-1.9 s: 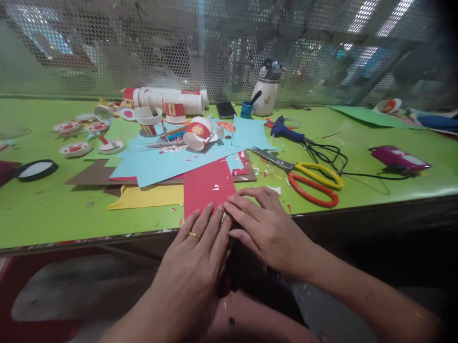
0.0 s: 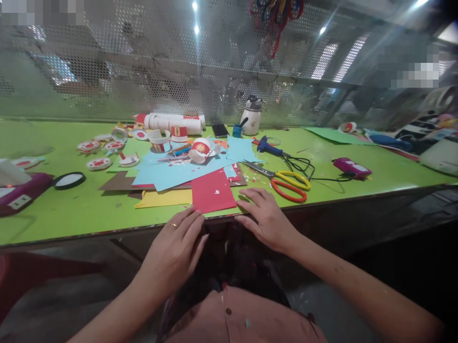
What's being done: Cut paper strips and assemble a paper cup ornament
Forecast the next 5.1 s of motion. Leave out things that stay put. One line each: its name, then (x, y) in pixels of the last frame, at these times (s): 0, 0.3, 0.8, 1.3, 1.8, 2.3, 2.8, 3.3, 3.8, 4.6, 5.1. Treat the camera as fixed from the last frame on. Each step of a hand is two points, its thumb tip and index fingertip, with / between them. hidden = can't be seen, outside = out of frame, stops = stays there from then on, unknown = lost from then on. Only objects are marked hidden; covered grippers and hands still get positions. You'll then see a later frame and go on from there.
red paper sheet: (213, 191) (212, 190) (214, 194) (214, 195) (218, 200) (219, 205) (225, 205) (229, 201) (232, 204) (226, 208) (227, 211)
left hand: (204, 236)/(207, 218) (206, 222)/(210, 214) (202, 223)/(209, 213) (219, 237)/(227, 233) (210, 219)/(214, 225) (210, 225)/(212, 232) (217, 223)/(220, 234) (221, 225)/(221, 241) (219, 223)/(221, 239) (218, 229)/(217, 239) (216, 230)/(217, 238)
right hand: (238, 217)/(236, 202) (231, 213)/(230, 205) (235, 216)/(230, 211) (238, 210)/(238, 215) (231, 222)/(230, 232) (233, 229)/(233, 252) (225, 232)/(226, 247) (226, 234)/(225, 247) (224, 235)/(221, 243) (293, 187)/(288, 185) (286, 181)/(277, 171)

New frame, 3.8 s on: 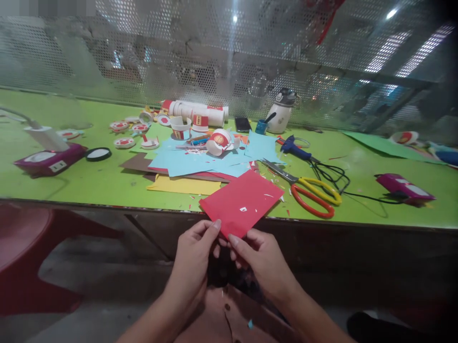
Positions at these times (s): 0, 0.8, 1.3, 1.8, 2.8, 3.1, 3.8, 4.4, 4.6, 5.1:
red paper sheet: (242, 203) (235, 206) (236, 210) (238, 208) (244, 209) (244, 209) (250, 213) (248, 214) (247, 215) (248, 218)
orange and yellow scissors: (300, 185) (301, 183) (304, 179) (299, 200) (276, 290) (276, 289) (270, 288) (266, 283) (265, 286) (265, 288)
left hand: (224, 221)/(224, 239) (222, 227)/(220, 237) (220, 228)/(219, 236) (223, 227)/(224, 234) (228, 230)/(226, 238) (229, 230)/(226, 238) (229, 233)/(227, 243) (229, 229)/(226, 238) (224, 222)/(221, 235) (225, 224)/(223, 239)
right hand: (228, 235)/(224, 242) (318, 198)/(312, 194) (309, 189)/(301, 176) unknown

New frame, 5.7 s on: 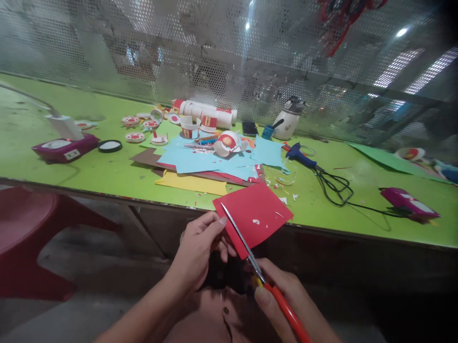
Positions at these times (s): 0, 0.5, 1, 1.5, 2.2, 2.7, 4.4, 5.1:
red paper sheet: (253, 216) (246, 207) (239, 193) (235, 189) (244, 192) (242, 190) (271, 198) (250, 177)
orange and yellow scissors: (262, 278) (255, 260) (242, 230) (238, 216) (316, 197) (335, 196) stops
narrow red paper strip: hidden hidden hidden hidden (218, 198) (221, 178) (221, 160) (209, 142)
stack of colored paper sheets: (201, 160) (201, 160) (201, 160) (201, 160) (201, 160) (201, 160) (205, 155) (206, 151)
left hand: (230, 219)/(228, 233) (225, 208)/(223, 222) (222, 195)/(220, 209) (217, 192)/(215, 205) (219, 187)/(213, 199) (223, 180)/(216, 191) (224, 153)/(226, 154) (209, 138)/(213, 139)
right hand: (253, 286)/(240, 273) (246, 270)/(236, 263) (236, 241)/(224, 234) (231, 227)/(221, 229) (314, 200)/(315, 192) (270, 206)/(251, 192) (296, 211)/(281, 197) (273, 180)/(268, 175)

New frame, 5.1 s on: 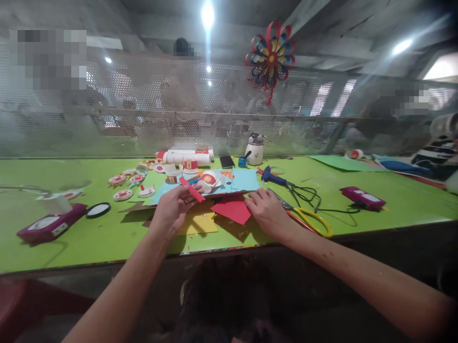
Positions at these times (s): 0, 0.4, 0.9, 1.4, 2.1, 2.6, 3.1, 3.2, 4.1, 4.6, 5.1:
red paper sheet: (233, 210) (214, 216) (219, 224) stops
orange and yellow scissors: (298, 212) (298, 212) (293, 210) (291, 213) (312, 202) (241, 153) (242, 165) (242, 166) (243, 170) (243, 171) (235, 171)
narrow red paper strip: (192, 190) (195, 192) (199, 225) (218, 207) (220, 171) (215, 155) (225, 166) (224, 168) (225, 171) (225, 171) (191, 146)
left hand: (191, 187)/(195, 186) (194, 190)/(198, 190) (201, 217)/(201, 224) (226, 208)/(219, 209) (227, 175)/(221, 175) (222, 154)/(220, 159) (231, 171)/(230, 177) (231, 173)/(230, 181) (232, 175)/(229, 183) (233, 175)/(229, 182) (200, 150)/(199, 155)
right hand: (253, 208)/(248, 204) (232, 211)/(230, 211) (286, 222)/(282, 219) (306, 228)/(291, 206) (309, 219)/(302, 200) (232, 159)/(234, 162) (232, 175)/(232, 169) (232, 176)/(231, 170) (233, 180)/(231, 175) (234, 180)/(232, 176) (229, 183)/(226, 185)

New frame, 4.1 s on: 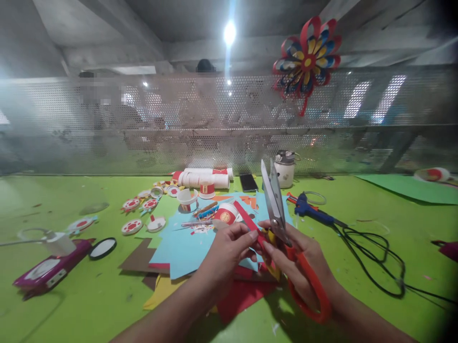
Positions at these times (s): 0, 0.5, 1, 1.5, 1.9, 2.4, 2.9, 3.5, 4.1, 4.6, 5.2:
orange and yellow scissors: (284, 244) (282, 243) (268, 243) (261, 250) (260, 253) stops
narrow red paper strip: (249, 223) (250, 224) (202, 190) (202, 191) (205, 193) stops
left hand: (261, 232)/(256, 242) (262, 233)/(256, 241) (215, 196)/(214, 201) (216, 196)/(213, 200) (217, 198)/(216, 203) (217, 200)/(218, 204) (218, 200)/(217, 204) (218, 200)/(216, 206) (218, 200)/(217, 207) (218, 200)/(217, 207) (216, 200)/(214, 204)
right hand: (264, 244)/(259, 229) (264, 244)/(259, 231) (258, 254)/(251, 244) (256, 259)/(246, 257) (254, 258)/(245, 257) (254, 257)/(247, 259) (253, 258)/(246, 257) (251, 259)/(245, 255) (250, 259)/(245, 255) (250, 259)/(246, 255) (252, 259)/(247, 259)

